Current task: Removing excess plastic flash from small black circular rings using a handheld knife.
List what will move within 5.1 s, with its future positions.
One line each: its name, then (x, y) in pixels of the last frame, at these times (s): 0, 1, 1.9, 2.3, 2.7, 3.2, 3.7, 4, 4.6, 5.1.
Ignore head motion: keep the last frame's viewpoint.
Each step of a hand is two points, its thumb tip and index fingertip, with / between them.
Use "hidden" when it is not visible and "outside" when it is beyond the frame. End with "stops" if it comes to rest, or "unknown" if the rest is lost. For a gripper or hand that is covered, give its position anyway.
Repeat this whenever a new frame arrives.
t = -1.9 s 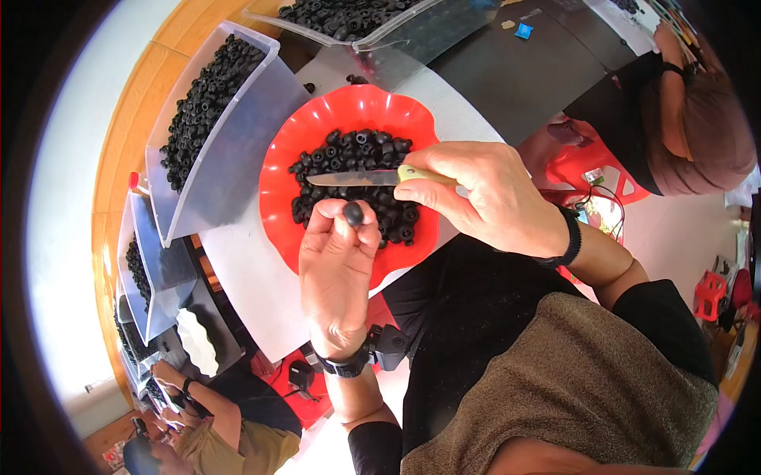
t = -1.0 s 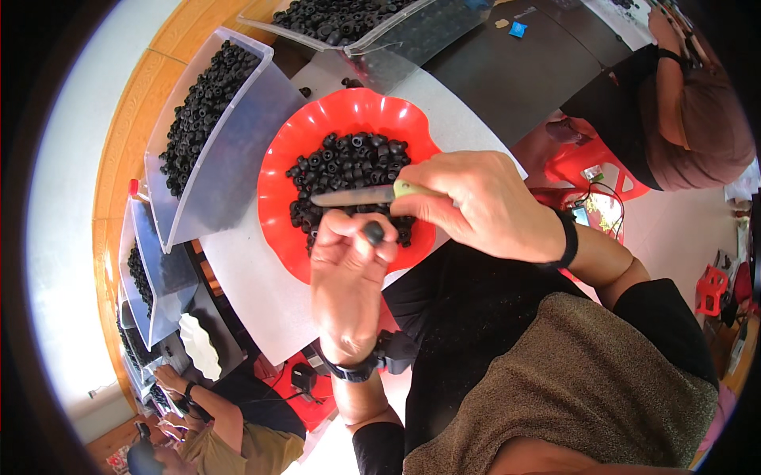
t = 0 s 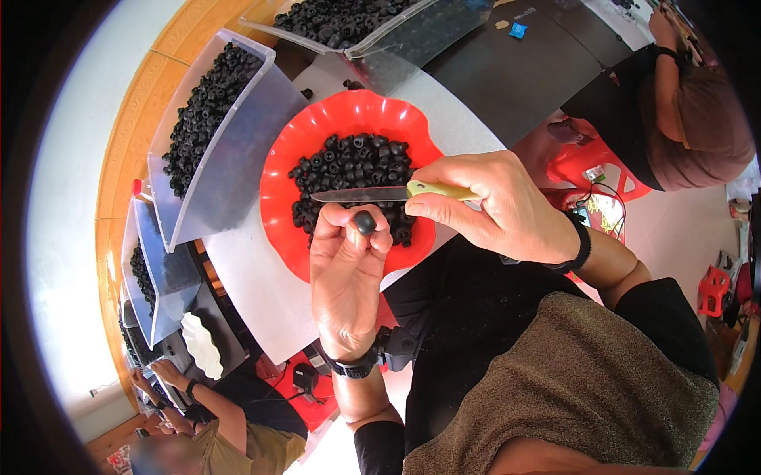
small knife with yellow-green handle: (400, 192) (447, 138) (465, 144) (469, 147) (465, 152) (462, 157) (468, 156) (457, 161) (410, 238) (406, 218)
small black plastic ring: (364, 222) (276, 146) hidden hidden hidden hidden hidden hidden hidden hidden
small black plastic ring: hidden hidden hidden (363, 129) (218, 88) hidden hidden hidden hidden hidden
small black plastic ring: hidden hidden hidden hidden hidden hidden (356, 131) (344, 175) (344, 222) (344, 234)
left hand: (349, 231)/(344, 218) (250, 148)/(261, 137) (363, 146)/(354, 135) (364, 132)/(350, 134) (223, 85)/(212, 82) (340, 143)/(333, 132) (358, 136)/(352, 133) (341, 183)/(339, 159) (335, 242)/(330, 210) (330, 246)/(326, 223)
right hand: (412, 211)/(423, 194) (439, 172)/(433, 190) (462, 179)/(459, 192) (467, 184)/(465, 199) (466, 188)/(462, 200) (465, 195)/(463, 204) (471, 191)/(468, 204) (457, 192)/(458, 201) (425, 256)/(435, 231) (419, 240)/(435, 215)

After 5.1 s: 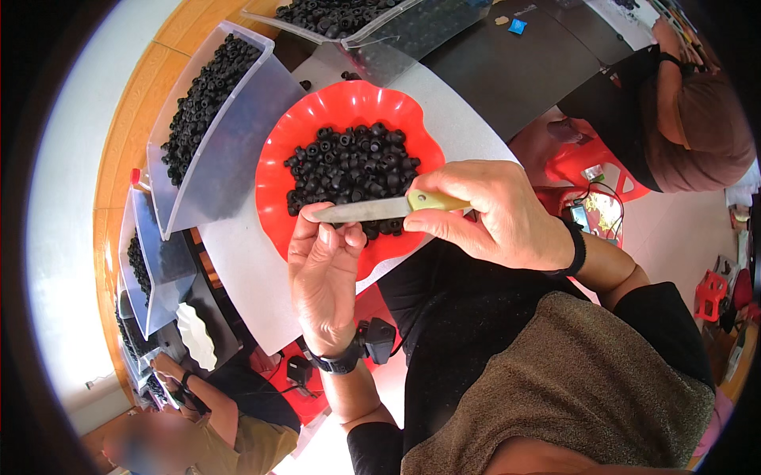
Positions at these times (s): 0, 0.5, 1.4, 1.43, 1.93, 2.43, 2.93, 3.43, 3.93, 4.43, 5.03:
small knife with yellow-green handle: (398, 207) (413, 185) (396, 212) (396, 212) (401, 199) (406, 214) (403, 211) (384, 206) (400, 185) (405, 228) (406, 214)
small black plastic ring: (337, 222) (331, 212) (338, 212) (338, 213) (354, 221) (351, 209) (351, 209) (338, 207) (351, 211) (357, 207) (357, 204)
left hand: (322, 234)/(319, 211) (315, 228)/(323, 197) (326, 227)/(324, 206) (326, 227)/(324, 206) (335, 230)/(335, 213) (335, 229)/(331, 206) (336, 227)/(333, 207) (328, 223)/(321, 208) (332, 220)/(333, 206) (339, 223)/(338, 207) (342, 216)/(334, 207)
right hand: (411, 229)/(428, 205) (427, 204)/(435, 180) (415, 232)/(424, 208) (414, 232)/(425, 209) (417, 219)/(427, 197) (425, 234)/(430, 208) (418, 228)/(427, 206) (405, 221)/(406, 196) (413, 201)/(424, 188) (417, 249)/(433, 231) (424, 231)/(433, 206)

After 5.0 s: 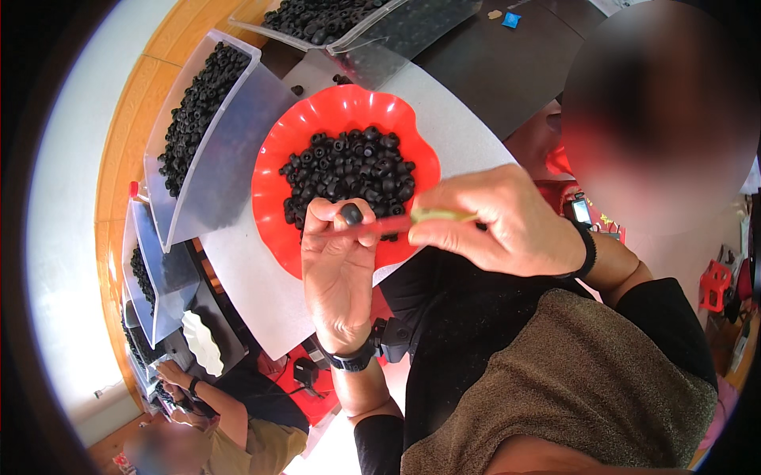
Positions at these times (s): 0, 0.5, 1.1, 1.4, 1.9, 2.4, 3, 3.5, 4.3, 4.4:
small knife with yellow-green handle: (402, 222) (405, 203) (440, 190) (450, 184) (459, 192) (440, 203) (448, 215) (438, 291) (409, 327) (405, 328)
small black plastic ring: (352, 214) (362, 215) (330, 179) hidden hidden hidden hidden hidden hidden hidden
left hand: (338, 226)/(329, 218) (346, 224)/(335, 214) (295, 183)/(294, 173) (219, 123)/(224, 113) (308, 144)/(306, 133) (304, 151)/(296, 140) (328, 224)/(327, 206) (416, 254)/(403, 244) (406, 239)/(407, 234) (405, 237)/(407, 233)
right hand: (421, 239)/(429, 213) (418, 223)/(435, 212) (456, 200)/(452, 194) (466, 196)/(459, 193) (473, 203)/(467, 200) (452, 219)/(449, 214) (444, 230)/(437, 229) (420, 323)/(406, 306) (395, 333)/(402, 310) (394, 332)/(401, 309)

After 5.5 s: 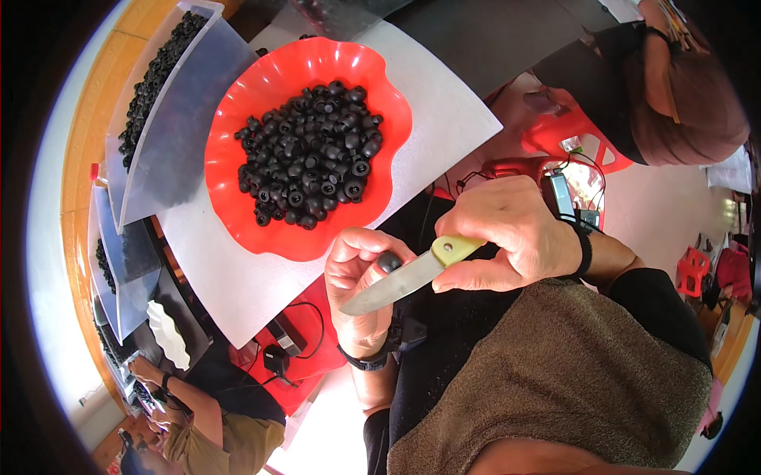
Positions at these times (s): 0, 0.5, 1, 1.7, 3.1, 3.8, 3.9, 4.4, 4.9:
small knife with yellow-green handle: (426, 265) (420, 274) (406, 204) (372, 230) (341, 207) (349, 172) (353, 175) (356, 203) (345, 203)
small black plastic ring: (389, 261) (383, 268) (372, 262) (313, 234) (301, 210) (317, 232) (307, 220) (299, 207) (301, 205)
left hand: (378, 272)/(377, 243) (372, 279)/(369, 257) (352, 270)/(355, 252) (303, 256)/(300, 231) (291, 232)/(286, 204) (295, 242)/(298, 223) (290, 235)/(289, 215) (293, 227)/(281, 208) (298, 228)/(282, 200)
right hand: (439, 288)/(459, 242) (438, 297)/(453, 249) (416, 232)/(446, 205) (388, 263)/(418, 217) (364, 235)/(382, 192) (357, 200)/(391, 171) (367, 207)/(393, 175) (378, 230)/(399, 193) (367, 227)/(385, 190)

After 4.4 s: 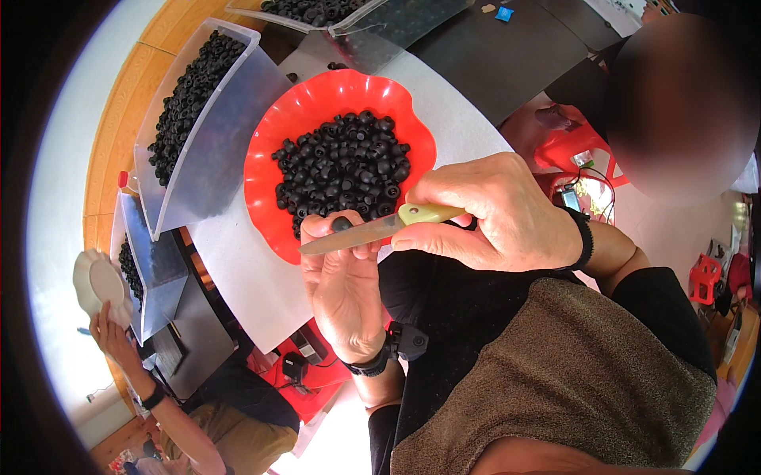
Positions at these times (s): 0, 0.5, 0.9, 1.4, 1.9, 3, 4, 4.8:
small knife with yellow-green handle: (390, 223) (380, 223) (371, 221) (360, 215) (354, 192) (405, 113) (519, 136) (617, 136)
left hand: (336, 243)/(325, 226) (339, 244)/(325, 219) (341, 239)/(325, 224) (324, 241)/(315, 228) (332, 247)/(324, 231) (117, 171)/(122, 150) outside/(598, 451) (355, 316)/(370, 319)
right hand: (409, 246)/(426, 216) (399, 244)/(414, 212) (387, 245)/(401, 209) (383, 228)/(395, 201) (375, 232)/(379, 207) (407, 149)/(402, 180) (506, 164)/(491, 190) (603, 148)/(581, 165)

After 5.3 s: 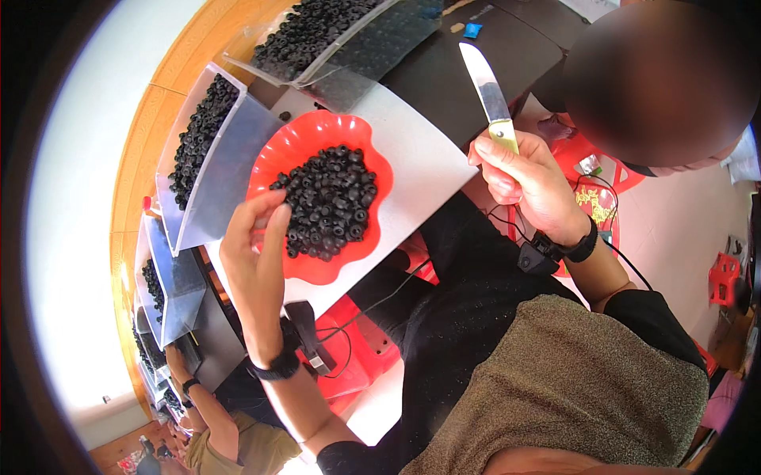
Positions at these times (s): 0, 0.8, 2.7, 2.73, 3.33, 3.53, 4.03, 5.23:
small knife with yellow-green handle: (498, 116) (429, 133) (320, 186) (321, 185) (323, 218) (323, 218) (319, 199) (318, 229)
small black plastic ring: hidden hidden (308, 230) (300, 226) (290, 220) (288, 220) (290, 225) (289, 226)
left hand: (282, 212)/(280, 202) (317, 169)/(309, 159) (288, 234)/(291, 226) (283, 232)/(287, 225) (281, 239)/(279, 218) (279, 237)/(278, 218) (275, 231)/(280, 220) (283, 239)/(279, 223)
right hand: (483, 140)/(471, 164) (418, 161)/(416, 183) (338, 201)/(341, 179) (337, 201)/(340, 179) (344, 231)/(340, 205) (343, 229)/(340, 206) (335, 211)/(338, 191) (337, 238)/(342, 221)

